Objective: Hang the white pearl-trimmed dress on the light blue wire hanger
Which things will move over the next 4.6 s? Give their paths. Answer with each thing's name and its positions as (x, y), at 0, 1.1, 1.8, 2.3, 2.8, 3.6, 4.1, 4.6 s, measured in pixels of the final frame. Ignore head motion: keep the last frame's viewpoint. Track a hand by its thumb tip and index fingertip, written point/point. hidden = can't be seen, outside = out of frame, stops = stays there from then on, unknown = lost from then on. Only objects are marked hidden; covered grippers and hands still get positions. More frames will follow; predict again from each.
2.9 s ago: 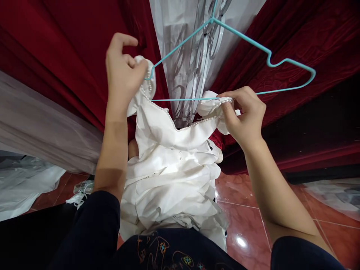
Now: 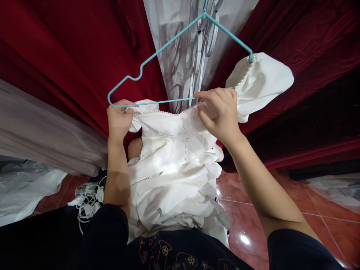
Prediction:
light blue wire hanger: (192, 98) (194, 95) (200, 93) (204, 96) (203, 96) (204, 95) (202, 97) (201, 97)
left hand: (137, 104)/(138, 108) (159, 106)/(172, 102) (167, 105)/(178, 100) (139, 112)/(141, 110) (140, 58)/(135, 60) (176, 102)/(194, 100) (174, 103)/(193, 102) (177, 103)/(191, 102)
right hand: (200, 108)/(193, 99) (280, 58)/(272, 51) (223, 98)/(214, 89) (224, 100)/(213, 95) (228, 104)/(210, 95) (274, 97)/(281, 84) (293, 52)/(292, 49) unknown

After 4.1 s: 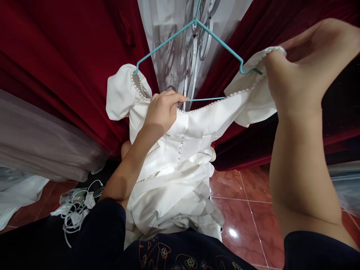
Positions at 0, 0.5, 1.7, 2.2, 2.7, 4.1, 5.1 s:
white pearl-trimmed dress: (174, 164) (172, 165) (173, 171) (175, 168) (176, 164) (169, 169) (173, 165)
light blue wire hanger: (197, 100) (197, 99) (188, 100) (194, 99) (190, 97) (201, 99) (198, 97)
left hand: (170, 105)/(188, 104) (173, 104)/(187, 104) (143, 123)/(150, 123) (163, 108)/(171, 106) (154, 104)/(163, 102) (96, 63)/(107, 75) (171, 105)/(185, 102)

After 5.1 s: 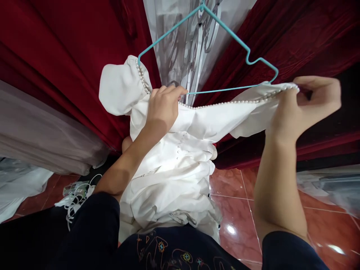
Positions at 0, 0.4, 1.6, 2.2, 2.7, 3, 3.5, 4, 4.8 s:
light blue wire hanger: (200, 92) (200, 93) (199, 96) (195, 96) (187, 93) (196, 94) (198, 94) (197, 94) (195, 93)
left hand: (172, 100)/(187, 98) (173, 102)/(189, 99) (169, 104)/(187, 102) (173, 102)/(188, 98) (136, 82)/(137, 61) (126, 67)/(129, 66) (135, 76)/(143, 67) (129, 101)/(128, 105) (159, 102)/(171, 99)
right hand: (286, 90)/(290, 83) (273, 88)/(273, 79) (264, 45)/(265, 50) (194, 105)/(193, 92) (191, 104)/(184, 95) (201, 103)/(194, 98) (204, 102)/(195, 98) (204, 104)/(196, 98) (229, 88)/(246, 62)

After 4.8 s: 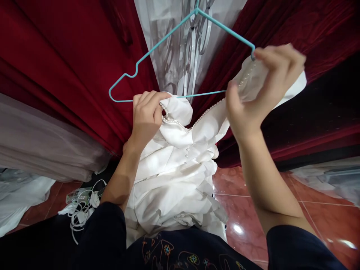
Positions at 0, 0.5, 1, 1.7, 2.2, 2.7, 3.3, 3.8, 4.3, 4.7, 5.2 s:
white pearl-trimmed dress: (177, 164) (177, 163) (177, 167) (170, 166) (172, 166) (174, 161) (178, 162) (178, 162) (174, 163) (176, 165) (173, 167)
light blue wire hanger: (192, 95) (191, 96) (195, 95) (200, 95) (201, 95) (193, 94) (195, 99) (195, 99) (195, 99) (193, 98) (189, 99)
left hand: (158, 105)/(169, 102) (151, 103)/(163, 101) (161, 102)/(171, 99) (92, 60)/(97, 73) (175, 64)/(176, 70) (179, 98)/(187, 100) (190, 107)/(190, 101) (187, 116)/(189, 99) (183, 111)/(188, 100) (185, 113)/(191, 102) (147, 89)/(137, 68)
right hand: (226, 89)/(241, 63) (273, 86)/(262, 76) (216, 97)/(206, 93) (217, 97)/(205, 93) (218, 98)/(206, 96) (261, 99)/(270, 88) (293, 51)/(291, 43) unknown

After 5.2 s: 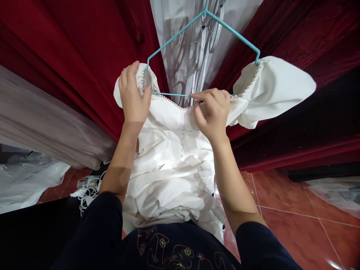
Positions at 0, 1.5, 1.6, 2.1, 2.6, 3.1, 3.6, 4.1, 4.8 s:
light blue wire hanger: (196, 95) (193, 92) (193, 92) (199, 89) (198, 87) (193, 85) (200, 89) (207, 93) (207, 92)
left hand: (155, 84)/(147, 64) (146, 117)/(151, 117) (151, 112)/(159, 113) (157, 101)/(171, 95) (153, 97)/(166, 93) (150, 96)/(164, 92) (160, 99)/(173, 93) (144, 112)/(144, 109) (158, 47)/(153, 48)
right hand: (199, 103)/(191, 99) (196, 103)/(194, 97) (196, 103)/(194, 98) (221, 96)/(225, 75) (268, 69)/(268, 56) (255, 105)/(257, 102) (220, 95)/(218, 94) (224, 95)/(222, 96) (219, 98)/(215, 95)

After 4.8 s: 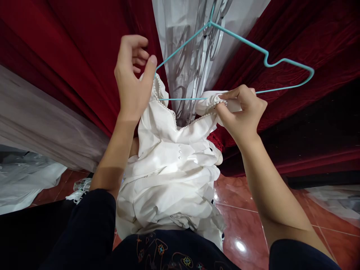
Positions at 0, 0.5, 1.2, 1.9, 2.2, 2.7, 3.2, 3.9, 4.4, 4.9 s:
white pearl-trimmed dress: (172, 167) (175, 164) (179, 159) (175, 162) (177, 163) (178, 164) (178, 166) (175, 168) (178, 163) (177, 168)
light blue wire hanger: (208, 98) (207, 96) (201, 97) (201, 97) (199, 96) (200, 98) (199, 95) (194, 98) (191, 94) (199, 95)
left hand: (161, 54)/(156, 55) (175, 103)/(195, 99) (174, 102)/(191, 101) (182, 111)/(190, 101) (171, 106)/(189, 96) (151, 97)/(149, 95) (137, 108)/(132, 100) (163, 103)/(166, 102) (162, 97)/(161, 103) (167, 97)/(166, 103)
right hand: (219, 104)/(215, 101) (231, 109)/(235, 112) (304, 55)/(316, 63) (246, 61)/(247, 66) (202, 110)/(198, 100) (203, 110)/(199, 107) (199, 111)/(197, 103) (205, 109)/(202, 102) (265, 67)/(266, 65) (224, 103)/(216, 92)

